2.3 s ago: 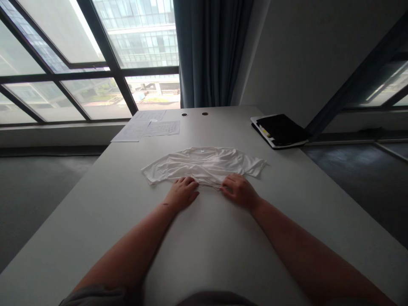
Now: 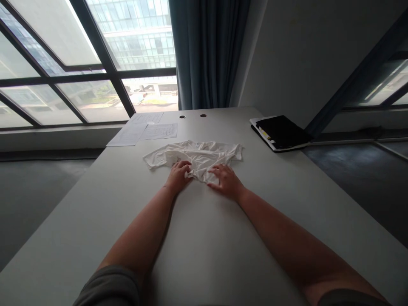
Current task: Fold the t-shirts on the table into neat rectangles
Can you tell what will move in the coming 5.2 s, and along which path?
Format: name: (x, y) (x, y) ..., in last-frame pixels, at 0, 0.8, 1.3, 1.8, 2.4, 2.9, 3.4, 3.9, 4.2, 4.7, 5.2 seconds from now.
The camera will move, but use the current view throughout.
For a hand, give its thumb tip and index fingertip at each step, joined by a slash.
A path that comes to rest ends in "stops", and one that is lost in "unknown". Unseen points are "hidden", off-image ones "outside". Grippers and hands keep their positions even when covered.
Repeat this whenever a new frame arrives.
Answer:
white t-shirt: (198, 160) (198, 199) (198, 226) (199, 226) (196, 234) (197, 241) (199, 223) (198, 217) (202, 213) (206, 208) (207, 206)
left hand: (191, 177)/(191, 174) (153, 242)/(149, 237) outside (175, 268)/(182, 245) outside (159, 245)/(159, 248) (159, 170)/(156, 164) (167, 157)/(165, 155) (181, 154)/(181, 151) (183, 154)/(180, 147) (183, 153)/(179, 147)
right hand: (210, 180)/(209, 172) (264, 234)/(265, 234) (307, 291)/(304, 298) (233, 238)/(227, 218) (243, 290)/(227, 261) (234, 239)/(225, 218) (241, 164)/(241, 158) (233, 154)/(234, 153) (208, 152)/(208, 149) (218, 148)/(218, 144) (208, 148)/(209, 144)

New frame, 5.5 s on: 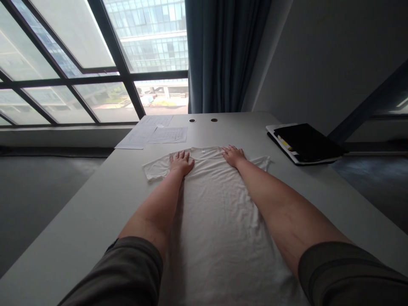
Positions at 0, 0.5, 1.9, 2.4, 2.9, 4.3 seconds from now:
white t-shirt: (215, 219) (216, 222) (223, 228) (221, 219) stops
left hand: (193, 160)/(189, 153) (191, 158)/(189, 154) (231, 166)/(229, 163) (230, 153)/(227, 151) (233, 156)/(231, 152) (248, 163)/(244, 155)
right hand: (223, 152)/(223, 147) (260, 163)/(262, 158) (278, 176)/(275, 170) (278, 174)/(275, 170) (285, 174)/(279, 171) (276, 181)/(276, 183)

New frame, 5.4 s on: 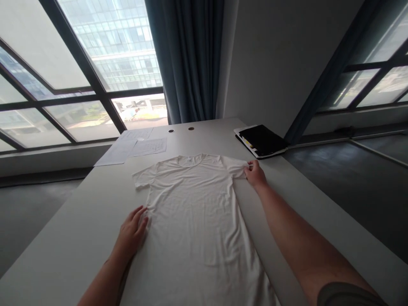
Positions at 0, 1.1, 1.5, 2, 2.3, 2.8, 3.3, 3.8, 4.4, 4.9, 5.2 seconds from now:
left hand: (147, 217)/(149, 208) (152, 216)/(155, 209) (153, 219)/(155, 208) (151, 219)/(153, 206) (142, 192)/(140, 184) (140, 180)/(136, 175) (139, 179)/(134, 176) (139, 180)/(134, 176) (203, 182)/(202, 180) (214, 178)/(215, 176) (211, 174)/(210, 171)
right hand: (245, 168)/(247, 163) (205, 175)/(206, 166) (217, 172)/(216, 166) (220, 166)/(219, 159) (219, 165)/(219, 158) (223, 164)/(223, 159) (225, 174)/(224, 166) (230, 177)/(228, 174) (227, 178)/(224, 171) (229, 176)/(224, 175) (228, 177)/(224, 177)

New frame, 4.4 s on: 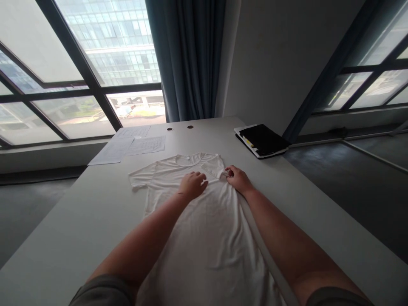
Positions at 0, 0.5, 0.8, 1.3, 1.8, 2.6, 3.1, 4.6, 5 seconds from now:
left hand: (204, 182)/(203, 180) (215, 178)/(216, 176) (212, 174)/(211, 171) (207, 170)/(206, 165) (210, 170)/(208, 164) (214, 175)/(216, 176) (219, 177)/(219, 177) unknown
right hand: (228, 178)/(225, 171) (230, 176)/(225, 175) (229, 177)/(225, 177) (229, 175)/(224, 171) (220, 181)/(215, 174) (228, 174)/(224, 173) (227, 176)/(223, 174) (222, 175)/(219, 167) (216, 164)/(215, 162)

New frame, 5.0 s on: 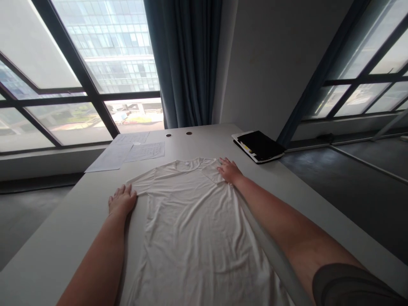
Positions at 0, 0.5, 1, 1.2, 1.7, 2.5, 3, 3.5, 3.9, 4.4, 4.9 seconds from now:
left hand: (133, 191)/(129, 185) (131, 189)/(129, 183) (134, 187)/(130, 181) (134, 187)/(130, 181) (134, 188)/(131, 180) (137, 188)/(133, 183) (135, 186)/(133, 177) (137, 180)/(133, 169) (171, 178)/(171, 163) (166, 182)/(163, 177) (165, 171)/(158, 168)
right hand: (217, 169)/(215, 167) (199, 165)/(203, 158) (162, 176)/(163, 168) (160, 175)/(162, 167) (174, 192)/(172, 183) (239, 187)/(232, 187) (239, 186)/(233, 188) (240, 187)/(232, 189) (238, 187)/(232, 190) (228, 199)/(223, 197) (226, 206)/(218, 195)

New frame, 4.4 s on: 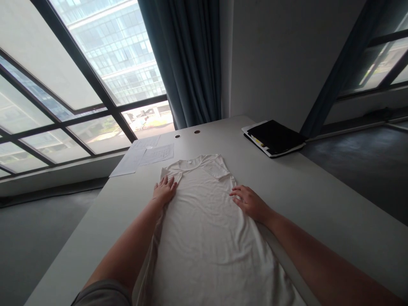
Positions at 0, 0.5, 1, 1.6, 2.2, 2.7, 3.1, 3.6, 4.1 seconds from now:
white t-shirt: (204, 221) (206, 220) (205, 219) (204, 218) (202, 228) (200, 237) (199, 238) (197, 244) (199, 250)
left hand: (175, 183)/(173, 178) (174, 172)/(168, 170) (174, 171)/(167, 168) (171, 173)/(163, 169) (153, 222)/(154, 210) (163, 251)/(164, 231) (153, 262)/(154, 239) outside/(148, 273) outside/(141, 296)
right hand: (234, 198)/(230, 196) (234, 206)/(226, 195) (234, 205)/(226, 194) (234, 205)/(227, 193) (234, 205)/(227, 193) (229, 250)/(222, 228) (233, 254)/(225, 232) (251, 262)/(245, 236) (267, 270)/(259, 241)

